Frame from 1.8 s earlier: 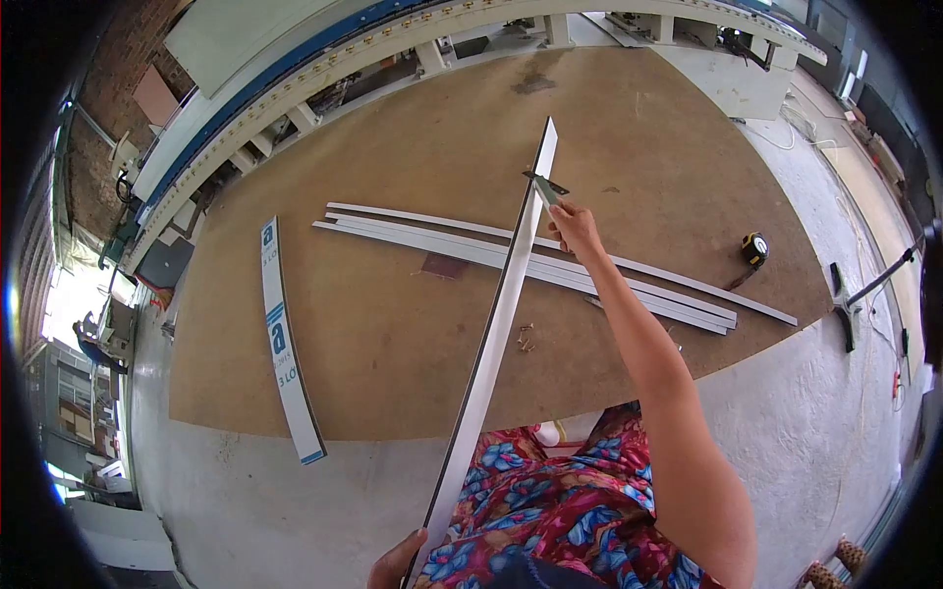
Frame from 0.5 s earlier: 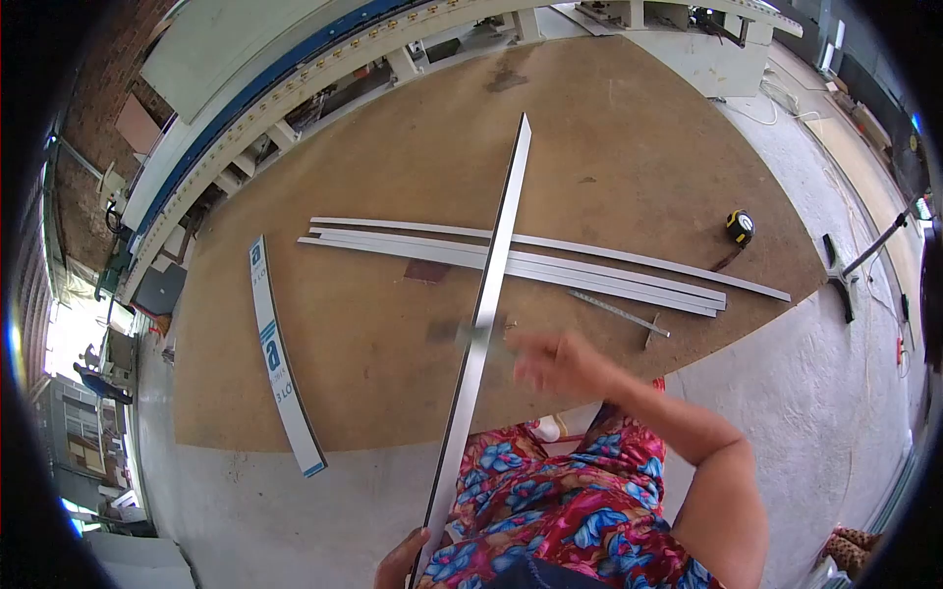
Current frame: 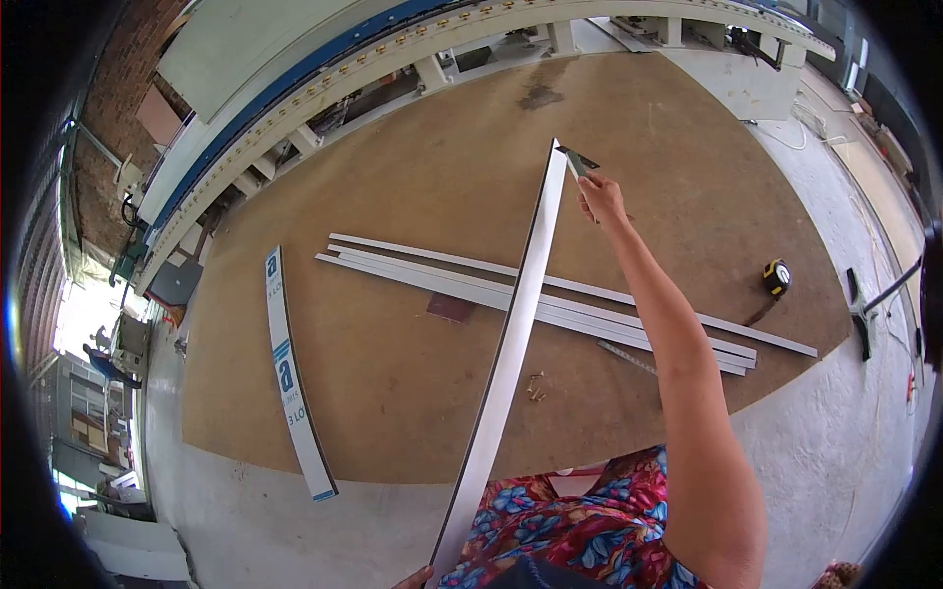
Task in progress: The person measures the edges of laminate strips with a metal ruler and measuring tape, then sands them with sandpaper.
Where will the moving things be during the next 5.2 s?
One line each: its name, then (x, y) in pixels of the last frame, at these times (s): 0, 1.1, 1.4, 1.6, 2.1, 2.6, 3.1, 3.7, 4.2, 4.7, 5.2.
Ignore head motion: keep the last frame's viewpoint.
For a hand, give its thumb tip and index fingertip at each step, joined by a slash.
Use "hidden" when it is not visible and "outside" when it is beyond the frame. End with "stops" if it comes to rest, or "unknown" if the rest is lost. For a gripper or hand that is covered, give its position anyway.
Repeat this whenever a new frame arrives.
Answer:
wide white laminate strip: (516, 336) (499, 362) (351, 392) (309, 403) (295, 401) stops
green-handled tool with metal blade: (578, 169) (587, 320) (609, 357) (607, 384) (602, 397) (585, 409) (593, 417) (601, 425) (579, 409) (526, 401) (601, 412)
left hand: (425, 551)/(428, 555) (467, 574)/(462, 549) (397, 525)/(370, 513) (349, 479)/(319, 480) (318, 387)/(297, 374) outside outside outside outside outside outside
right hand: (581, 178)/(581, 174) (600, 331)/(591, 315) (620, 371)/(612, 350) (616, 400)/(610, 377) (612, 414)/(607, 391) (595, 432)/(595, 403) (601, 442)/(601, 413) (610, 452)/(612, 422) (589, 437)/(590, 406) (538, 430)/(536, 398) (608, 442)/(612, 408)

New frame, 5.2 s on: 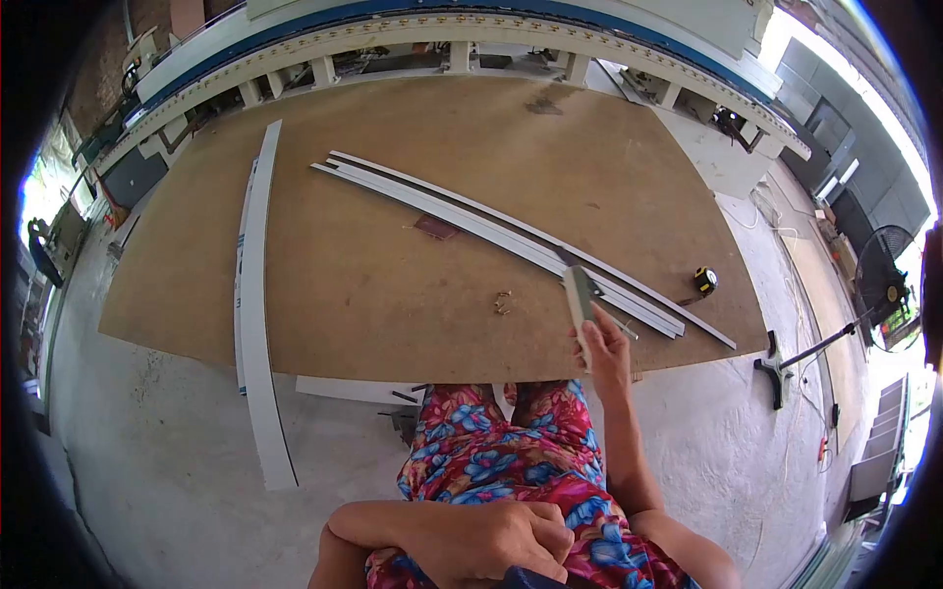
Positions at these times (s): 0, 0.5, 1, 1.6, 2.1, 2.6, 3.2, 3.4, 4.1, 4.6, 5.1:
green-handled tool with metal blade: (579, 300) (628, 289) (633, 297) (639, 308) (667, 320) (690, 336) (733, 359) (698, 344) (611, 328) (598, 331) (535, 298)
narrow white laminate strip: (548, 237) (548, 237) (548, 237) (548, 237) (565, 245) (580, 252) (584, 157) (548, 22) (418, 252) (422, 275) (417, 277)
left hand: outside outside/(559, 570) (551, 570)/(571, 540) (534, 314)/(541, 306) (553, 249)/(556, 245) (574, 243)/(577, 245) (589, 161)/(584, 149) (563, 30)/(545, 26) (408, 254)/(412, 250) (435, 285)/(437, 284) (369, 475)/(355, 475)
right hand: (585, 324)/(585, 303) (631, 310)/(630, 293) (636, 318)/(633, 302) (640, 327)/(641, 314) (668, 340)/(666, 327) (688, 353)/(688, 345) (725, 383)/(725, 359) (696, 373)/(684, 354) (613, 362)/(614, 337) (600, 361)/(602, 336) (544, 320)/(542, 300)

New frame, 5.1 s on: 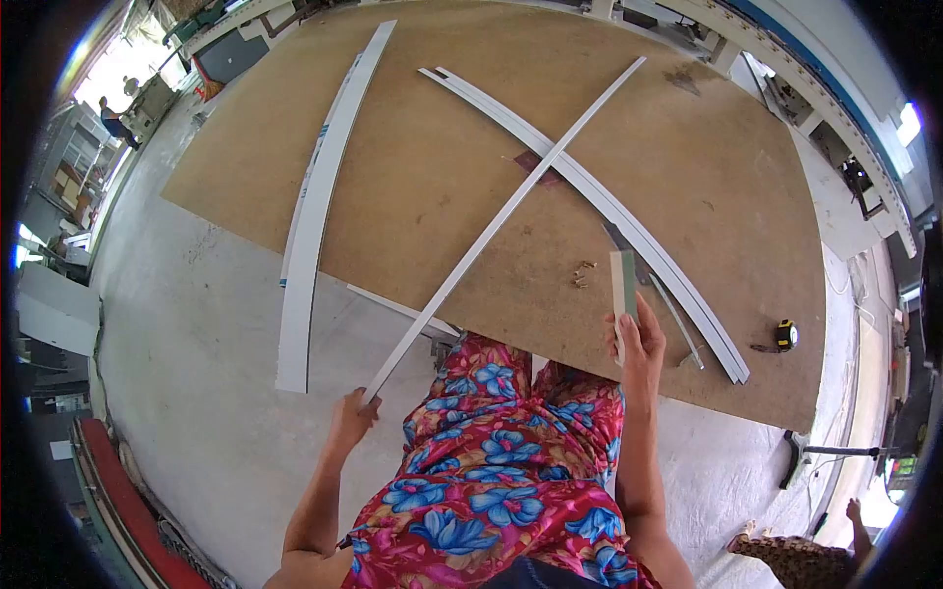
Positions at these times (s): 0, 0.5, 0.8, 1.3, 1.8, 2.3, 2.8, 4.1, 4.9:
green-handled tool with metal blade: (623, 287) (584, 222) (575, 182) (546, 198) (534, 214) (550, 174) (572, 142) (516, 232) (556, 143)
narrow white laminate strip: (504, 215) (543, 173) (554, 160) (514, 162) (512, 147) (484, 151) (507, 142) (509, 173) (447, 196)
left hand: (384, 404)/(370, 398) (472, 298)/(477, 300) (488, 289)/(496, 291) (460, 281)/(455, 304) (446, 289)/(456, 297) (435, 307)/(438, 318) (433, 318)/(431, 319) (389, 354)/(387, 347) (295, 431)/(298, 424)
right hand: (624, 316)/(629, 292) (595, 245)/(592, 227) (581, 196)/(579, 188) (552, 218)/(555, 203) (542, 226)/(544, 218) (557, 185)/(555, 181) (573, 150)/(573, 144) (531, 259)/(530, 238) (561, 154)/(566, 148)

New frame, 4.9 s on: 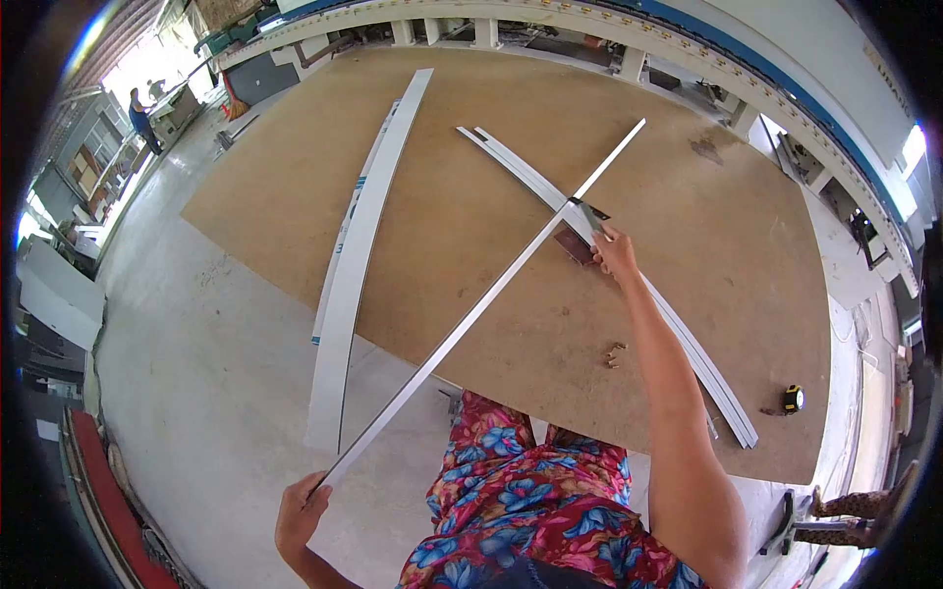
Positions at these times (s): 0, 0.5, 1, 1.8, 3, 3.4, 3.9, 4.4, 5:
green-handled tool with metal blade: (589, 221) (551, 228) (526, 256) (553, 222) (560, 289) (542, 283) (526, 280) (591, 213) (593, 203)
narrow white laminate strip: (498, 286) (483, 280) (482, 277) (481, 288) (442, 342) (437, 336) (434, 340) (438, 344) (441, 351)
left hand: (328, 490)/(329, 483) (299, 493)/(297, 475) (298, 488)/(298, 471) (313, 508)/(311, 489) (353, 435)/(342, 424) (335, 443)/(327, 437) (335, 446)/(329, 442) (336, 453)/(332, 446) (348, 452)/(338, 462)
right hand: (594, 233)/(598, 225) (566, 254)/(569, 220) (558, 275)/(547, 250) (524, 224)/(527, 236) (572, 321)/(584, 283) (566, 309)/(561, 273) (567, 293)/(549, 270) (615, 234)/(606, 212) (619, 220)/(609, 198)

